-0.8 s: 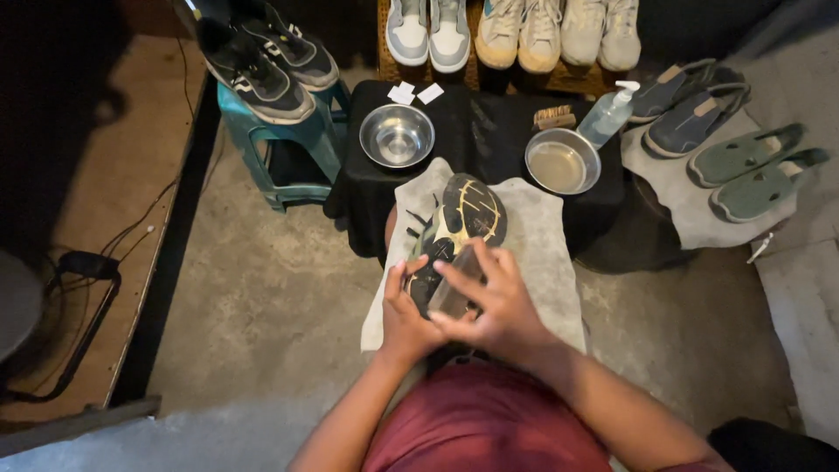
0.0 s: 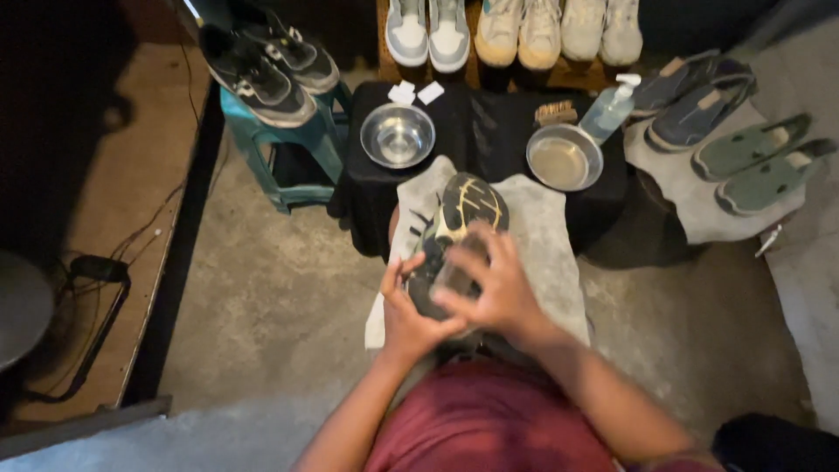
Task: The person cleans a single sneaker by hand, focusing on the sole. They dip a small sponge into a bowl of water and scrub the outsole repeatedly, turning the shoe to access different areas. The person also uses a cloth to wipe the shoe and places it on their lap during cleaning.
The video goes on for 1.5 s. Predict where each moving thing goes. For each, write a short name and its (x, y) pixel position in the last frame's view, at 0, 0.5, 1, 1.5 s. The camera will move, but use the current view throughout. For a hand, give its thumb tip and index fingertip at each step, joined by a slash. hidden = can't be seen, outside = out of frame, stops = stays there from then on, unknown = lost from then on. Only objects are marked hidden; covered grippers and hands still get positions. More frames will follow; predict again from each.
brown scrubbing brush: (460, 270) (481, 241) (484, 242) (449, 284)
left hand: (463, 311)/(397, 258) (476, 313)/(400, 259) (481, 314)/(419, 261) (467, 309)/(411, 260)
right hand: (437, 293)/(449, 256) (456, 254)/(471, 229) (457, 255)/(473, 228) (425, 308)/(437, 274)

